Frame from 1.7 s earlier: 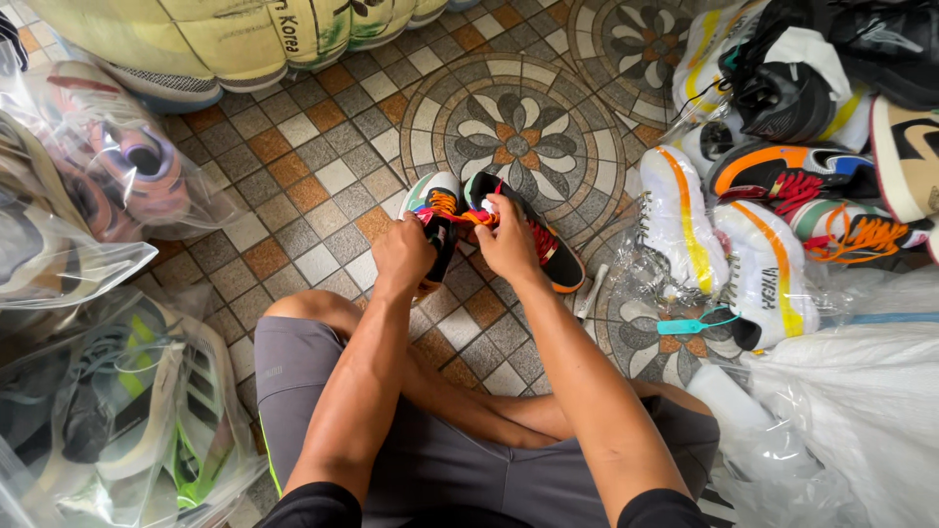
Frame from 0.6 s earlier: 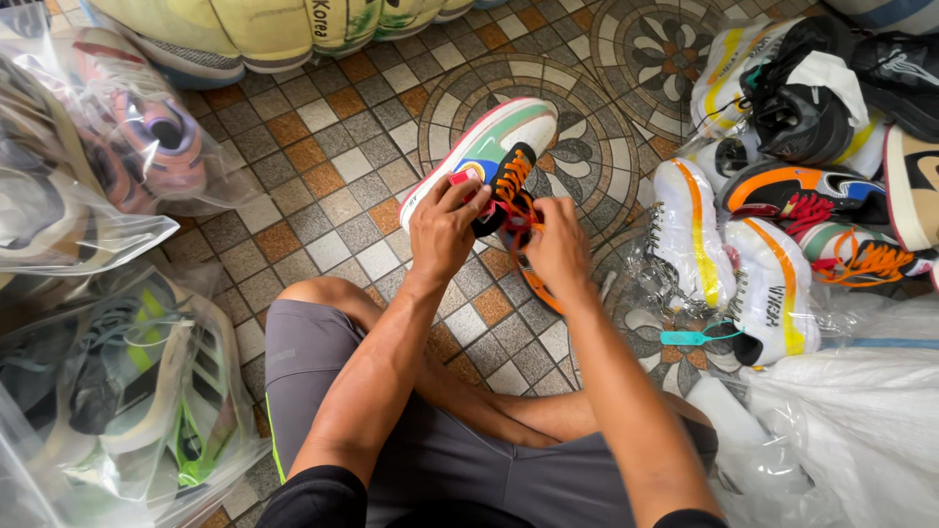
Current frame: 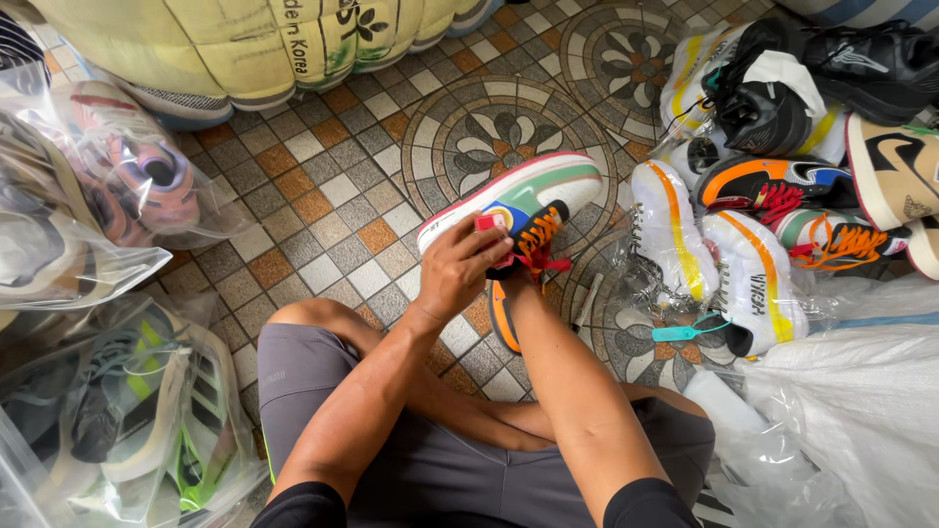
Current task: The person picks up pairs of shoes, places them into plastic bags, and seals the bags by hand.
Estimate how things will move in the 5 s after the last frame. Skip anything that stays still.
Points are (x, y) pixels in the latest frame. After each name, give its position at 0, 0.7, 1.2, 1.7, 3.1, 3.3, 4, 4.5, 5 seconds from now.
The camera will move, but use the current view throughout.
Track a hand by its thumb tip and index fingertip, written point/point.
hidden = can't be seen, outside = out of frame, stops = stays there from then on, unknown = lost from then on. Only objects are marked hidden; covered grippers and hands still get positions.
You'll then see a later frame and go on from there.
multicolor sneaker with white toe and orange laces: (514, 208) (410, 209) (463, 247) (468, 265) (510, 264) (501, 272) (485, 286) stops
black and orange sneaker with red laces: (514, 301) (475, 251) (518, 246) (527, 264) (561, 252) (563, 251) (546, 283) (543, 285) (538, 293)
left hand: (480, 250)/(514, 244) (401, 235)/(406, 208) (461, 286)/(444, 233) (468, 290)/(462, 278) (508, 265)/(479, 227) (486, 281)/(472, 251) (479, 293)/(475, 267) (466, 282)/(472, 282) (460, 249)/(465, 229)
right hand: (464, 253)/(471, 237) (470, 311)/(487, 314) (503, 319)/(509, 290) (504, 327)/(515, 314) (537, 302)/(546, 303) (507, 316)/(533, 302) (487, 355)/(495, 341) (501, 349)/(497, 328) (527, 287)/(528, 280)

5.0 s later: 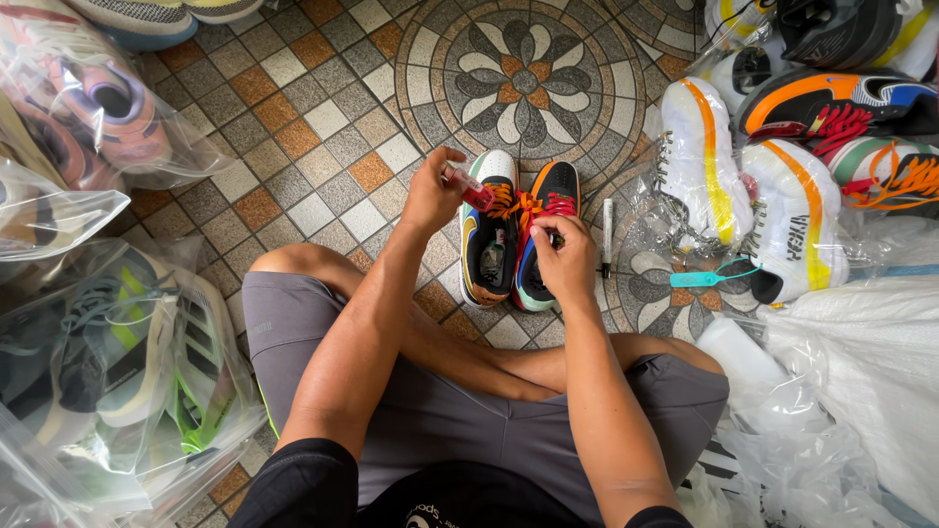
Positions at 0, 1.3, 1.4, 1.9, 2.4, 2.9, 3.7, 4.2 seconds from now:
left hand: (461, 185)/(466, 161) (500, 200)/(501, 195) (500, 201)/(502, 196) (507, 222)/(504, 203) (501, 217)/(496, 202) (508, 200)/(482, 177) (504, 217)/(499, 195) (503, 222)/(499, 202)
right hand: (534, 228)/(535, 220) (518, 211)/(512, 196) (516, 207)/(510, 197) (508, 197)/(509, 199) (511, 202)/(511, 201) (555, 204)/(551, 195) (713, 345)/(744, 329) (761, 345)/(753, 348)

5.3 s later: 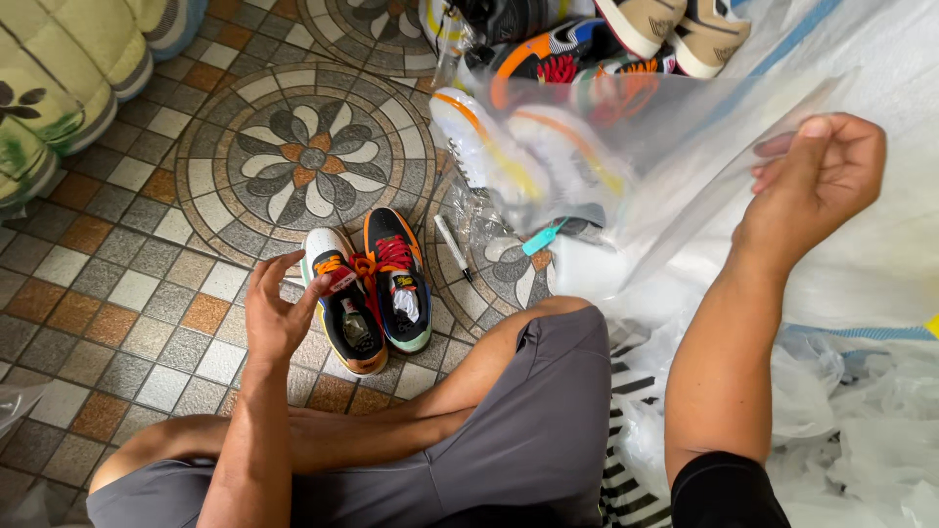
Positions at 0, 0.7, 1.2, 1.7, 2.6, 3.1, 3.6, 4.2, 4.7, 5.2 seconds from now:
clear zip plastic bag: (675, 176) (404, 291) (385, 277) (371, 296) (372, 298) (377, 298) (374, 302) (378, 306) (381, 304) (366, 274)
left hand: (329, 279)/(302, 254) (392, 317)/(381, 304) (372, 287)/(372, 285) (379, 288)/(368, 286) (390, 303)/(377, 308) (345, 280)/(361, 303) (343, 280)/(360, 301) (356, 287)/(366, 312) (378, 310)/(361, 319) (337, 278)/(336, 299)
right hand: (823, 124)/(810, 132) (403, 239)/(400, 236) (372, 268)/(373, 260) (360, 289)/(370, 283) (380, 278)/(377, 285) (371, 287)/(369, 297) (371, 290)/(374, 302) (385, 280)/(389, 302) (397, 271)/(400, 289) (344, 301)/(354, 306)

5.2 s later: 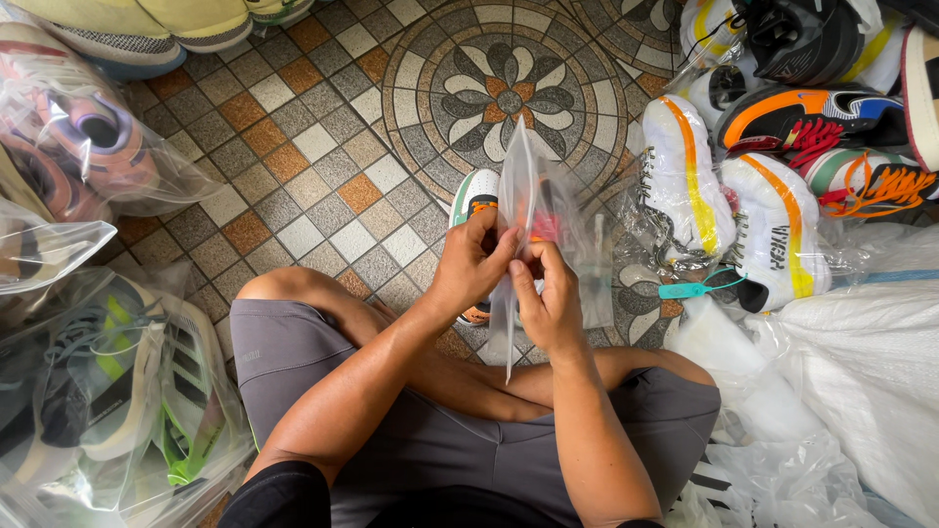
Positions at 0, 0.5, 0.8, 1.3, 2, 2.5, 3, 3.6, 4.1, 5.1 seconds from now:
multicolor sneaker with white toe and orange laces: (474, 217) (474, 217) (474, 217) (474, 217) (474, 217) (474, 217) (482, 247) (465, 261) (487, 255) (451, 280)
black and orange sneaker with red laces: (540, 235) (540, 235) (540, 235) (540, 235) (540, 235) (536, 253) (548, 248) (534, 246) (534, 244) (498, 283)
clear zip plastic bag: (546, 242) (539, 223) (580, 190) (558, 168) (559, 146) (437, 111) (414, 113) (393, 115) (445, 134) (458, 140)
left hand: (517, 231)/(502, 248) (514, 231)/(511, 255) (540, 264)/(528, 274) (490, 215)/(501, 228) (474, 200)/(483, 214) (379, 184)/(376, 176) unknown
right hand: (518, 256)/(520, 264) (562, 249)/(550, 260) (567, 246)/(562, 253) (599, 245)/(582, 246) (592, 237)/(588, 247) (502, 288)/(518, 290) (489, 289)/(524, 271) (501, 300)/(534, 273) (516, 286)/(543, 266) (532, 222)/(528, 207)

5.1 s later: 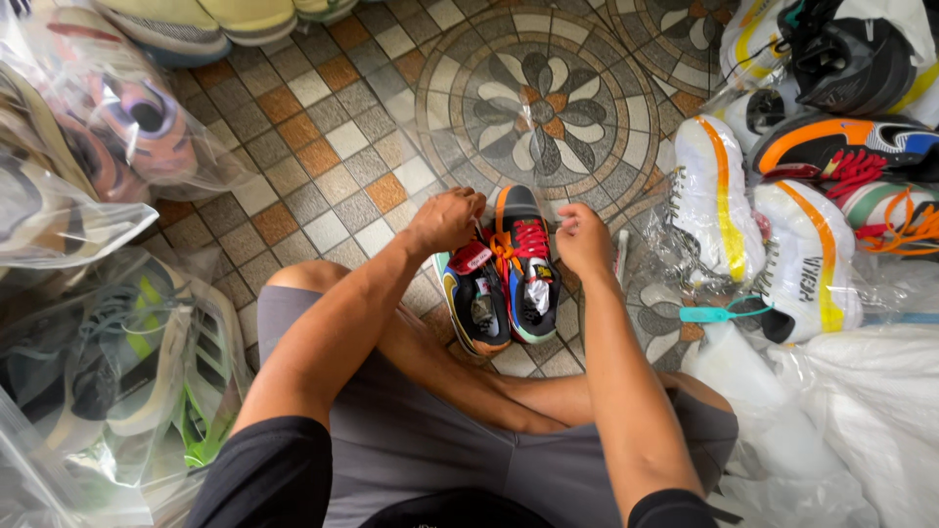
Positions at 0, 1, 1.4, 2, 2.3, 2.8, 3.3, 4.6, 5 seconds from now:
multicolor sneaker with white toe and orange laces: (472, 286) (472, 286) (472, 286) (472, 286) (472, 286) (472, 286) (483, 224) (499, 200) (497, 203)
black and orange sneaker with red laces: (525, 264) (525, 264) (525, 264) (525, 264) (525, 264) (525, 264) (541, 253) (547, 240) (547, 240)
clear zip plastic bag: (491, 147) (490, 152) (512, 178) (507, 201) (510, 214) (510, 236) (517, 190) (533, 182) (529, 177)
left hand: (472, 224)/(475, 217) (454, 224)/(445, 203) (447, 234)/(443, 219) (437, 263)/(430, 262) (436, 301)/(434, 305) (452, 310)/(444, 317) (446, 229)/(453, 242) (511, 273)/(503, 258) (523, 312)/(511, 259)
right hand: (559, 233)/(557, 218) (552, 215)/(554, 215) (561, 250)/(565, 248) (568, 290)/(557, 287) (561, 317)/(554, 316) (560, 345)/(545, 334) (565, 276)/(553, 282) (576, 274)/(572, 270) (567, 296)/(570, 274)

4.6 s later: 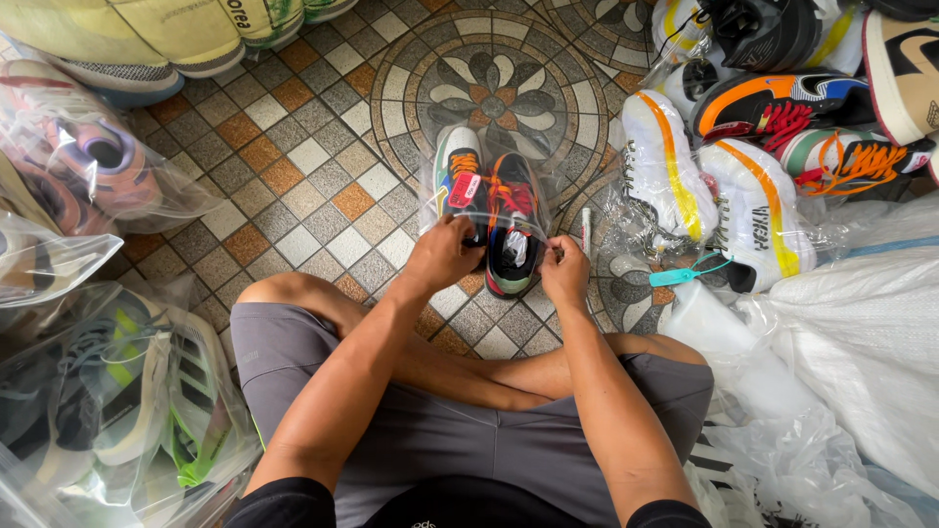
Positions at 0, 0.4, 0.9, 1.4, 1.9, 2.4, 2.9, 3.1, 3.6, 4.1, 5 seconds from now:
multicolor sneaker with white toe and orange laces: (462, 191) (463, 195) (459, 189) (466, 196) (465, 201) (468, 193) (467, 191) (471, 185) (474, 189) (477, 163) (471, 144)
black and orange sneaker with red laces: (514, 223) (514, 223) (509, 206) (520, 192) (517, 194) (518, 183) (520, 189) (524, 187) (525, 185) (534, 169) (518, 158)
clear zip plastic bag: (491, 169) (487, 165) (485, 166) (505, 167) (501, 172) (498, 164) (502, 163) (503, 162) (497, 166) (499, 159) (489, 147)
left hand: (482, 256)/(473, 244) (500, 294)/(482, 245) (493, 276)/(473, 246) (467, 267)/(455, 252) (453, 269)/(459, 252) (463, 265)/(467, 246) (471, 260)/(470, 221) (481, 253)/(477, 221) (437, 247)/(422, 229) (446, 253)/(443, 253) (417, 228)/(416, 231)
right hand: (547, 252)/(542, 249) (541, 274)/(541, 252) (501, 280)/(536, 258) (519, 262)/(553, 246) (514, 252)/(513, 247) (508, 248)/(512, 224) (508, 260)/(513, 239) (514, 258)/(522, 235) (493, 254)/(492, 244) (487, 227)/(503, 204) (506, 220)/(522, 230)

